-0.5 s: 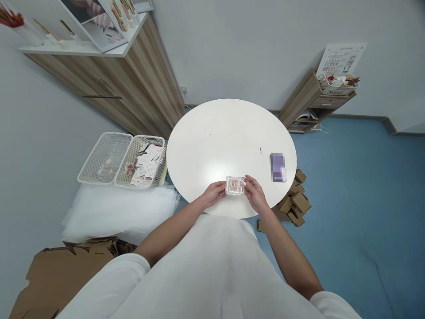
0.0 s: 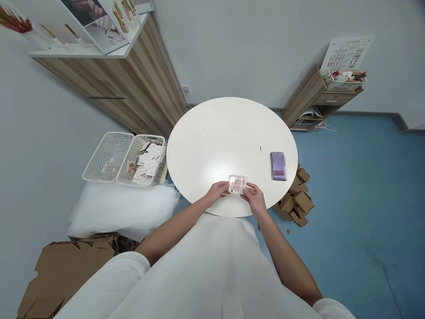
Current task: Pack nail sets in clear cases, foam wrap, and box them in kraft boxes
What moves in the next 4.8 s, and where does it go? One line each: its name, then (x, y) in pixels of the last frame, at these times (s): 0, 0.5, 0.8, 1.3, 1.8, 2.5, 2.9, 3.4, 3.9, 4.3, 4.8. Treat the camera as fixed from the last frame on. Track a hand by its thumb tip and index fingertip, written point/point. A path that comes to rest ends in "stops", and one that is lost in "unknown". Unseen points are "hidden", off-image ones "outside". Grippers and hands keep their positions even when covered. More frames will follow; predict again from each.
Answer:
clear plastic case with nail set: (237, 184) (237, 187) (219, 184) (183, 169) (178, 161) stops
left hand: (230, 185)/(232, 188) (232, 193)/(231, 201) (216, 190)/(215, 199) (182, 176)/(181, 169) (177, 167)/(174, 160) (178, 168)/(174, 159) (177, 175)/(172, 168) (170, 212)/(167, 208) (146, 225)/(143, 219) (131, 210)/(133, 208) (132, 204)/(139, 203)
right hand: (245, 189)/(246, 184) (242, 192)/(248, 180) (224, 194)/(225, 179) (186, 178)/(193, 163) (180, 168)/(185, 155) (181, 168)/(187, 153) (186, 176)/(193, 161) (194, 199)/(193, 194) (160, 214)/(161, 210) (148, 213)/(143, 205) (139, 207)/(138, 199)

